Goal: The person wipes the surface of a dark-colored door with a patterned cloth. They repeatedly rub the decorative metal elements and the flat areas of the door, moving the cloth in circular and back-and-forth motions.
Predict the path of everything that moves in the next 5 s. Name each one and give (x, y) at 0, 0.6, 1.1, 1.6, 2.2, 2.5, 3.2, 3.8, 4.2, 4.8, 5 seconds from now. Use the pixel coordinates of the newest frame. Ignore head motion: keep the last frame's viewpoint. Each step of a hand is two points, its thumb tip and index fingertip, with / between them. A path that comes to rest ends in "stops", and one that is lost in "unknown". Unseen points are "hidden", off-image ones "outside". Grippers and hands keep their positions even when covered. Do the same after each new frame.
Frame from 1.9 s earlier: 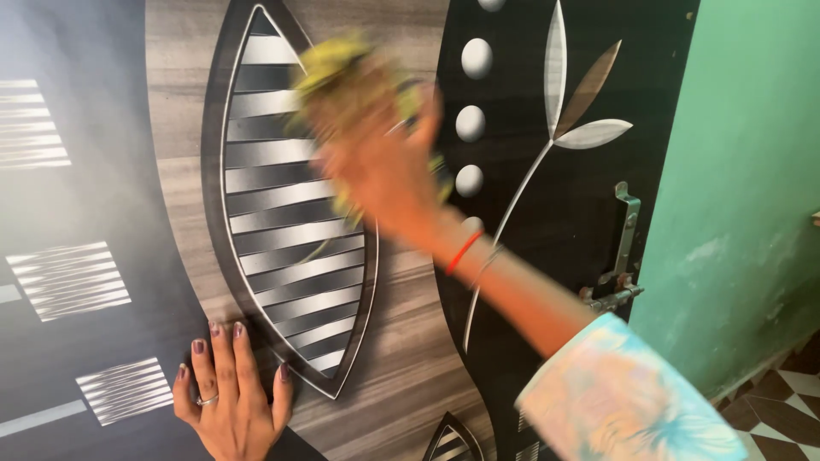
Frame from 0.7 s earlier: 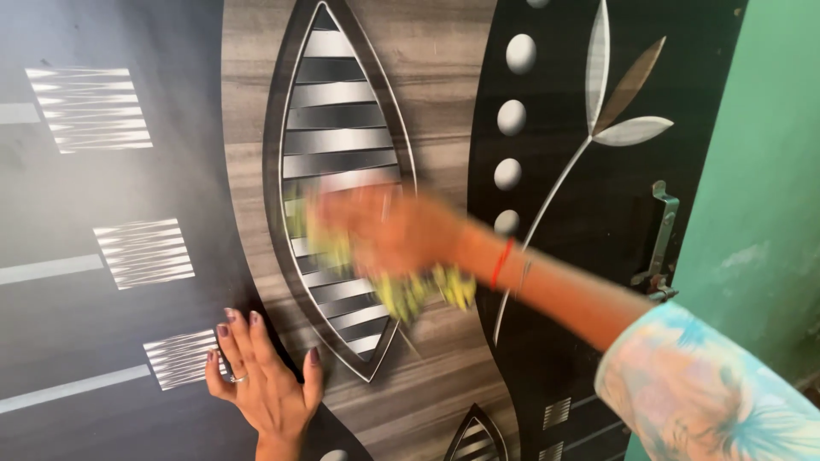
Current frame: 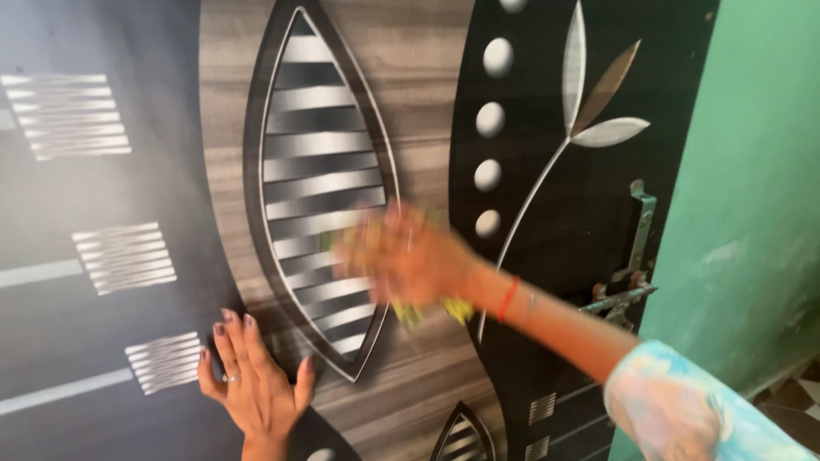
yellow and black patterned cloth: (400, 266) (400, 346) (311, 315) (287, 142) (340, 227) (353, 248) (476, 224) (413, 326) (434, 258) (496, 313) (500, 241)
left hand: (304, 351)/(243, 320) (292, 349)/(235, 320) (296, 349)/(240, 318) (302, 360)/(252, 328) (294, 356)/(250, 325) (295, 348)/(253, 317) (311, 336)/(275, 303) (469, 362)/(425, 315) (468, 240)/(449, 189) (514, 324)/(553, 288) (541, 256)/(569, 214)
right hand: (360, 299)/(329, 257) (378, 386)/(337, 364) (303, 350)/(266, 301) (261, 165)/(223, 114) (322, 248)/(280, 224) (340, 277)/(316, 230) (449, 225)/(468, 173) (430, 334)/(416, 280) (522, 279)/(537, 243) (550, 302)/(580, 284) (537, 303)/(565, 280)

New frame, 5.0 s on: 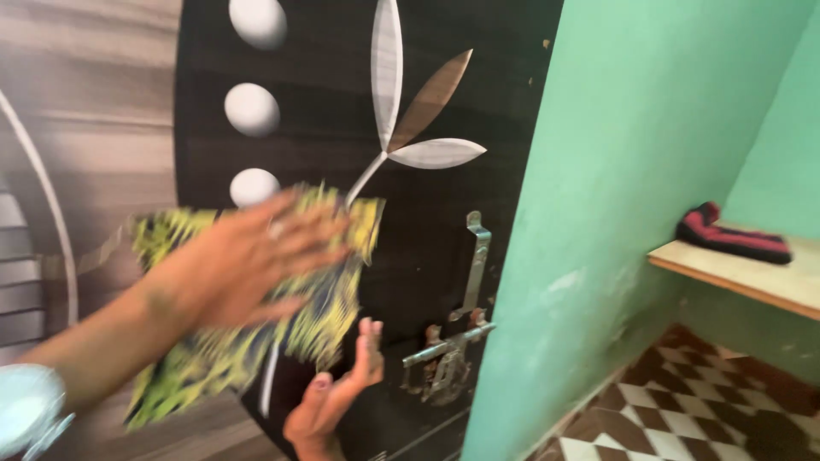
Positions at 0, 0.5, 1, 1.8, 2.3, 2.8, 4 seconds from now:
yellow and black patterned cloth: (250, 295) (436, 277) (328, 248) outside outside outside hidden
left hand: (320, 312)/(359, 250) (441, 299)/(469, 252) (342, 275)/(388, 248) outside outside/(142, 397) outside unknown
right hand: (325, 376)/(369, 336) (292, 367)/(371, 356) (294, 379)/(332, 345) (275, 389)/(310, 344) (190, 348)/(206, 287) (104, 310)/(123, 234) (92, 316)/(119, 241)

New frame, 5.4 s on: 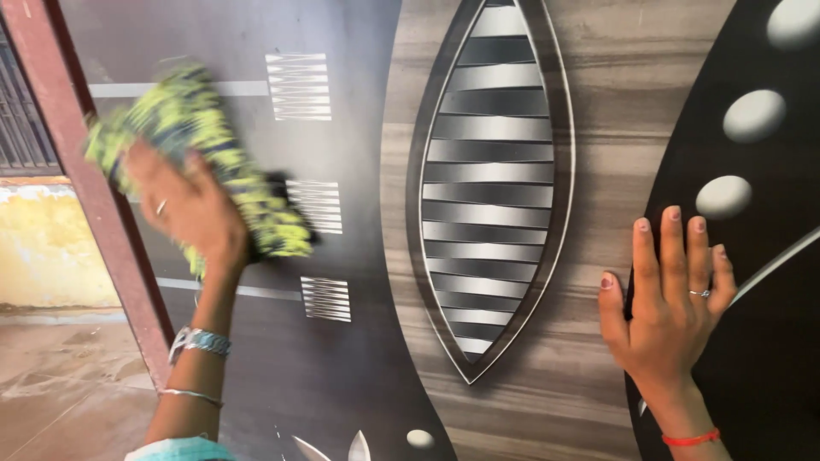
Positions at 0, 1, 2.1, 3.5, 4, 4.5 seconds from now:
yellow and black patterned cloth: (199, 173) (357, 299) (342, 270) (338, 154) (455, 269) (480, 359)
left hand: (205, 163)/(145, 148) (381, 305)/(405, 255) (368, 292)/(359, 246) (392, 153)/(376, 115) (495, 288)/(527, 225) (502, 373)/(553, 354)
right hand: (607, 275)/(636, 225) (614, 272)/(645, 223) (612, 269)/(642, 221) (619, 274)/(650, 225) (626, 274)/(656, 224) (641, 288)/(666, 233)

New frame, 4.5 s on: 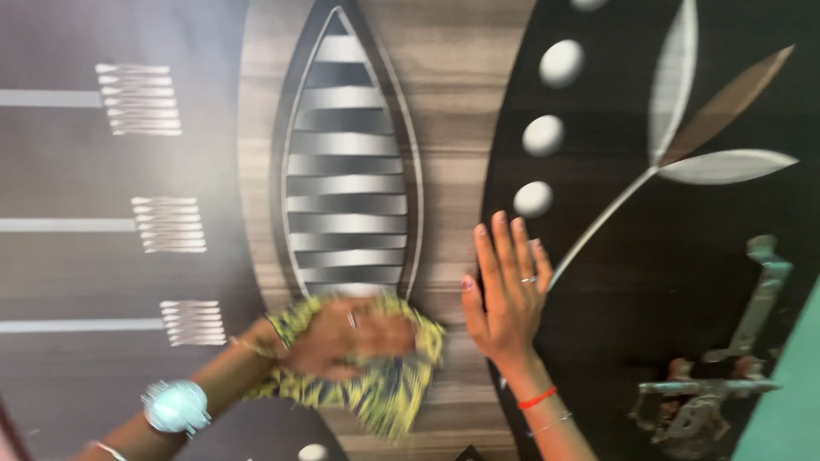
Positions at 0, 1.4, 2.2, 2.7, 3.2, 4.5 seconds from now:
yellow and black patterned cloth: (352, 359) (476, 361) (313, 299) (297, 137) (434, 75) (440, 167)
left hand: (374, 368)/(415, 341) (297, 237)/(271, 180) (174, 269)/(148, 213) (218, 264)/(198, 213) (264, 266)/(251, 212) (303, 276)/(283, 213)
right hand: (471, 274)/(483, 228) (459, 350)/(469, 310) (303, 318)/(267, 306) (284, 204)/(272, 136) (388, 144)/(374, 76) (430, 219)/(414, 169)

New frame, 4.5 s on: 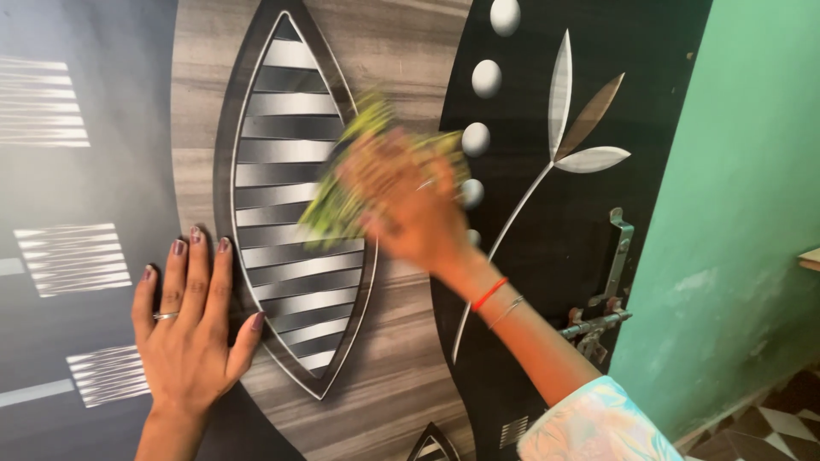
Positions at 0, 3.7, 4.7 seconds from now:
yellow and black patterned cloth: (382, 177) (533, 226) (596, 124)
left hand: (259, 304)/(221, 240) (250, 325)/(221, 295) (246, 327)/(214, 286)
right hand: (375, 226)/(359, 180) (493, 229)/(499, 210) (544, 145)/(567, 96)

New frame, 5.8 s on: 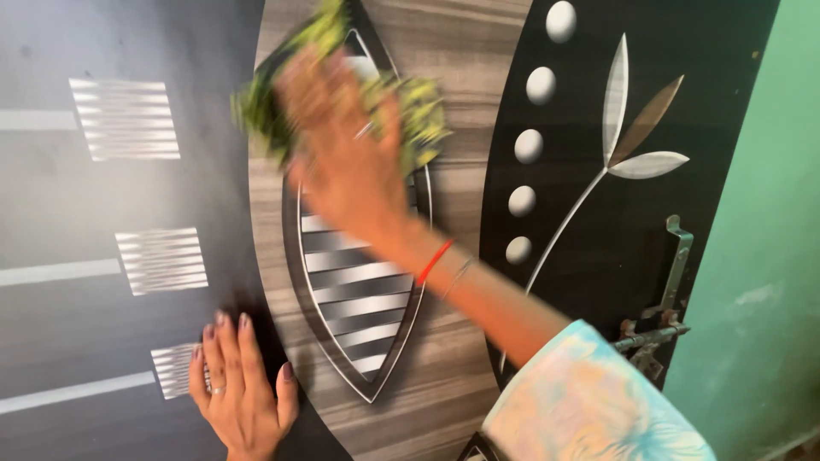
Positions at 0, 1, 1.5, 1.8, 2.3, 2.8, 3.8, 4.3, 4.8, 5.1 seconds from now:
yellow and black patterned cloth: (340, 102) outside (8, 312) outside (150, 340) (369, 102) (249, 313) (316, 325) (389, 118) (410, 333)
left hand: (282, 364)/(243, 326) (282, 384)/(270, 340) (287, 384)/(272, 343) (282, 377)/(277, 339) (281, 391)/(239, 370) (284, 385)/(254, 351) (279, 277)/(223, 249) (358, 370)/(391, 334) (418, 165)/(437, 113) (429, 374)/(461, 343)
right hand: (294, 174)/(282, 97) outside outside outside (151, 397)/(62, 388) (324, 136)/(323, 73) (385, 324)/(369, 270) (472, 292)/(477, 252) (500, 289)/(509, 253) (517, 296)/(525, 259)

